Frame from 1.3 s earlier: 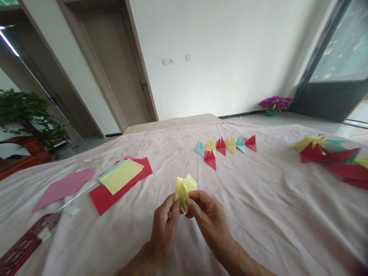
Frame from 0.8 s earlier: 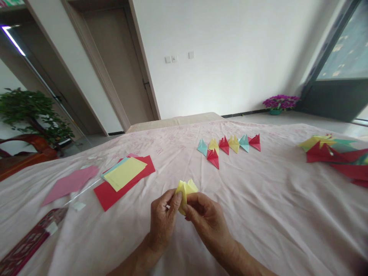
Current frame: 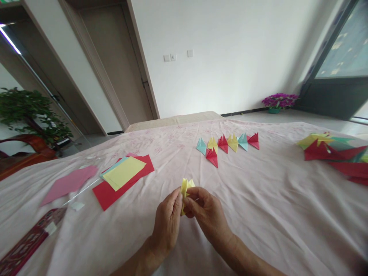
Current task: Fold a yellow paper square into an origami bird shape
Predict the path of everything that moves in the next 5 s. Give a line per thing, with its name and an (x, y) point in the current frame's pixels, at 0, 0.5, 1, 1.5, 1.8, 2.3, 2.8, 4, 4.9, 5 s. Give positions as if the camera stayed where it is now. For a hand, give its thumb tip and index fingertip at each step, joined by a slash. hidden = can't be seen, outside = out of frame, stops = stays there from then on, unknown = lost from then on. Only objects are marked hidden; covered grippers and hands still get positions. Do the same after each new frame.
left hand: (182, 194)/(187, 188) (184, 193)/(190, 191) (182, 190)/(184, 184) (184, 192)/(185, 196) (183, 192)/(181, 194) (176, 186)/(175, 188) (177, 188)/(177, 189) (175, 191)/(177, 188) (181, 193)/(182, 191) (182, 193)/(183, 192)
right hand: (185, 198)/(184, 197) (196, 190)/(191, 188) (201, 195)/(197, 178) (200, 186)/(198, 177) (198, 188)/(199, 189) (199, 187)/(197, 186) (195, 190)/(193, 187) (193, 191)/(190, 187) (190, 196)/(189, 191) (190, 198)/(189, 194)

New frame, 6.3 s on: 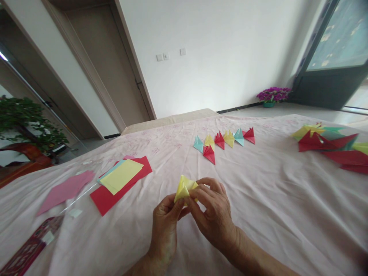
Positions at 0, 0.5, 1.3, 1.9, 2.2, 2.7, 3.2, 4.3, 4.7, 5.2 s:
yellow folded origami paper: (185, 188) (180, 190) (182, 190) (180, 185) (179, 185) (190, 196) (191, 196) (189, 191) stops
left hand: (185, 197)/(187, 195) (179, 194)/(181, 192) (179, 191)/(182, 192) (170, 190)/(172, 188) (172, 195)/(170, 190) (183, 206)/(184, 204) (183, 205)/(181, 203) (181, 198)/(177, 196) stops
right hand: (188, 197)/(190, 203) (187, 203)/(184, 191) (188, 202)/(184, 190) (194, 191)/(195, 171) (193, 190)/(192, 173) (193, 187)/(191, 194) (196, 183)/(198, 191) (191, 190)/(193, 187) (189, 193)/(196, 192) (186, 197)/(190, 193)

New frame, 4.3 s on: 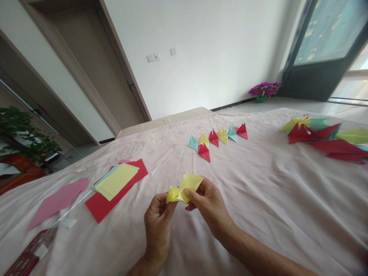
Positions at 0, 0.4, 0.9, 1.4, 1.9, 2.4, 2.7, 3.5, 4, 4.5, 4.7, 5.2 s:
yellow folded origami paper: (183, 190) (180, 189) (181, 190) (174, 188) (175, 189) (176, 189) (181, 192) (181, 195) (183, 196) (179, 187) (181, 190) (183, 194)
left hand: (176, 198)/(172, 197) (175, 197)/(171, 197) (176, 197)/(172, 197) (174, 197)/(170, 197) (172, 195)/(172, 199) (172, 192)/(175, 197) (176, 192)/(178, 200) (179, 193)/(186, 197) (186, 202)/(185, 208) (172, 190)/(179, 194) (175, 191)/(181, 194) (179, 193)/(182, 203)
right hand: (184, 189)/(187, 186) (182, 193)/(190, 191) (180, 197)/(184, 192) (176, 199)/(182, 194) (178, 199)/(183, 198) (181, 199)/(181, 187) (182, 196)/(183, 183) (184, 195)/(184, 198) (184, 195)/(183, 196) (182, 208)/(185, 191) (182, 205)/(182, 199) (186, 201)/(190, 201)

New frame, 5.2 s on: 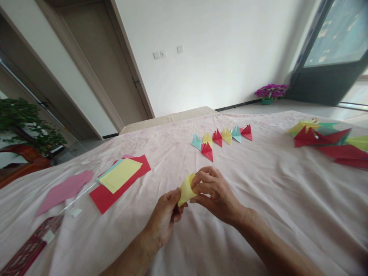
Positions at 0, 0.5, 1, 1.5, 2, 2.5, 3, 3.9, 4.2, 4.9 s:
yellow folded origami paper: (186, 190) (187, 192) (188, 190) (178, 178) (183, 184) (188, 185) (179, 180) (180, 179) (183, 182) (181, 180)
left hand: (182, 189)/(185, 199) (183, 190)/(184, 200) (182, 188)/(183, 199) (179, 188)/(178, 191) (180, 192)/(174, 188) (179, 193)/(178, 194) (174, 189)/(176, 187) (180, 191)/(182, 192) (179, 193)/(180, 194) (178, 187)/(176, 191)
right hand: (190, 198)/(194, 198) (193, 196)/(192, 200) (198, 193)/(196, 193) (194, 185)/(192, 180) (181, 193)/(186, 191) (181, 194)/(186, 189) (187, 193)/(191, 188) (190, 190)/(187, 175) (186, 194)/(184, 180) (193, 185)/(187, 176)

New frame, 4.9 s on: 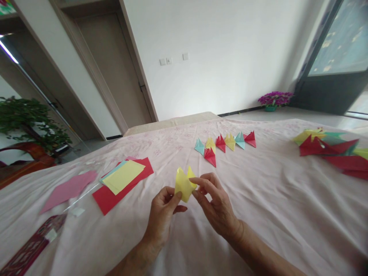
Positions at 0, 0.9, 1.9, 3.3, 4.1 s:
yellow folded origami paper: (185, 184) (185, 185) (186, 187) (186, 193) (185, 193)
left hand: (181, 192)/(180, 195) (181, 192)/(179, 194) (184, 195)/(183, 196) (185, 200)/(181, 197) (185, 200)/(184, 200)
right hand: (196, 190)/(191, 181) (199, 184)/(194, 180) (194, 192)/(192, 191) (193, 198)/(190, 203) (189, 198)/(187, 201)

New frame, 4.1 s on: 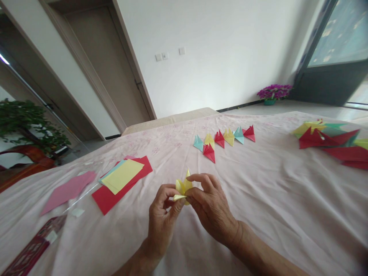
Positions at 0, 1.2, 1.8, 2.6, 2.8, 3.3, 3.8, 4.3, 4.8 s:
yellow folded origami paper: (183, 190) (181, 193) (183, 196) (180, 194) (181, 197) (181, 200) (186, 189) (183, 191) (184, 191)
left hand: (184, 198)/(182, 198) (181, 198)/(181, 198) (184, 200)/(182, 201) (183, 195)/(178, 192) (184, 196)/(174, 182) (176, 187)/(179, 184) (184, 193)/(186, 193) (182, 190)/(183, 198) (182, 191)/(183, 196)
right hand: (188, 195)/(186, 198) (190, 195)/(189, 199) (188, 194)/(186, 199) (188, 199)/(183, 198) (189, 198)/(185, 200) (184, 198)/(183, 200) (190, 189)/(187, 190) (188, 194)/(189, 193) (188, 191)/(187, 199)

